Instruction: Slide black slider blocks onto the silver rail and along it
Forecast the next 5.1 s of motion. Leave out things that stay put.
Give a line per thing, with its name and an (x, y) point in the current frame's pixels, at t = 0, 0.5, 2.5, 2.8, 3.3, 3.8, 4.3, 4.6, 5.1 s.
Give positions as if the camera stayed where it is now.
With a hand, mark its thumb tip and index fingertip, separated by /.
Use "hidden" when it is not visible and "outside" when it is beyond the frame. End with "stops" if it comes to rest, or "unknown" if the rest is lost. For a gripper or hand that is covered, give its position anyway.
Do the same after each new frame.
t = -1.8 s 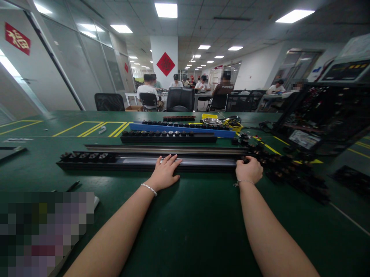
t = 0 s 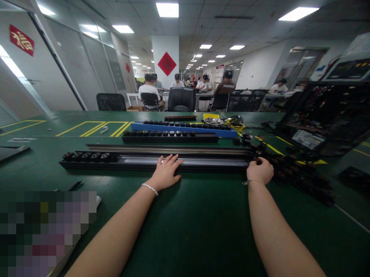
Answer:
black slider block: (258, 162) (260, 161) (304, 184) hidden hidden hidden hidden hidden hidden
right hand: (254, 162)/(257, 158) (257, 163)/(259, 158) (297, 183)/(303, 179) (251, 174)/(250, 163) (234, 171)/(235, 169) stops

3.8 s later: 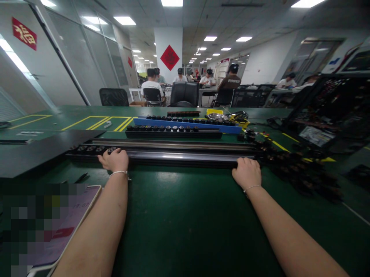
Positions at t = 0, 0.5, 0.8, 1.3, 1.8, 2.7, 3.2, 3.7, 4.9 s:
black slider block: (116, 151) (117, 151) (118, 150) (119, 150) (121, 151) (125, 151) (128, 150) (131, 151) (138, 150)
left hand: (122, 152)/(120, 149) (124, 153)/(123, 150) (125, 152)/(119, 146) (125, 152)/(112, 148) (127, 152)/(116, 148) (129, 151)/(121, 148) (133, 152)/(125, 148) (135, 152)/(127, 148) (141, 152)/(134, 148)

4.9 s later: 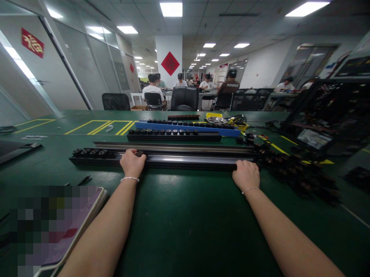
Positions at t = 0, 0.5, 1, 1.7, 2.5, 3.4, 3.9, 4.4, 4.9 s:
black slider block: (139, 153) (140, 153) (141, 153) (144, 154) (149, 154) (153, 155) (155, 155) (157, 155) (159, 155)
left hand: (143, 155)/(136, 152) (143, 155)/(137, 152) (145, 155)/(138, 153) (148, 156)/(141, 157) (153, 156)/(146, 158) (158, 156)/(149, 157) (160, 156)/(152, 158) stops

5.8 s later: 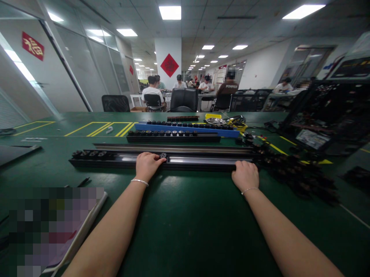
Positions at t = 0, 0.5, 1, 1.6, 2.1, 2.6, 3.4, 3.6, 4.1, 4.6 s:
black slider block: (164, 156) (165, 156) (167, 157) (170, 156) (172, 157) (174, 157) (176, 157) (177, 157) (178, 157) (181, 158)
left hand: (165, 158)/(159, 158) (164, 158)/(160, 158) (165, 159)/(163, 159) (168, 161)/(165, 159) (169, 163)/(167, 159) (171, 165)/(170, 160) (173, 168)/(173, 159) (173, 169)/(173, 159) (174, 170)/(175, 160) (176, 172)/(178, 160)

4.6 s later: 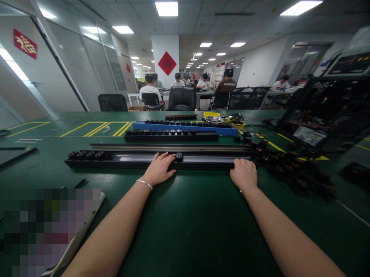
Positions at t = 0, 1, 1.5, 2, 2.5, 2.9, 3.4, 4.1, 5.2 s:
black slider block: (179, 157) (185, 157) (184, 156) (185, 156) (189, 156) (189, 157) (191, 157) (199, 157) (206, 158)
right hand: (234, 168)/(234, 166) (205, 163)/(204, 158) (184, 158)/(185, 153) (184, 158)/(186, 153) (188, 159)/(190, 154) (187, 159)/(190, 155) (190, 158)/(192, 155) (198, 159)/(200, 156) (204, 159)/(206, 155)

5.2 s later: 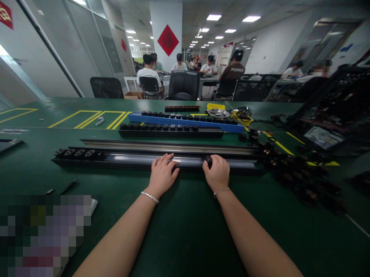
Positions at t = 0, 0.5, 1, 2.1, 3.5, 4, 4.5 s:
black slider block: (208, 160) (209, 160) (211, 160) (221, 161) (225, 161) (230, 162) (232, 162)
right hand: (206, 162)/(208, 157) (207, 162)/(210, 157) (209, 161)/(212, 158) (219, 162)/(220, 159) (222, 163)/(224, 159) (226, 163)/(228, 160) (230, 164)/(231, 160)

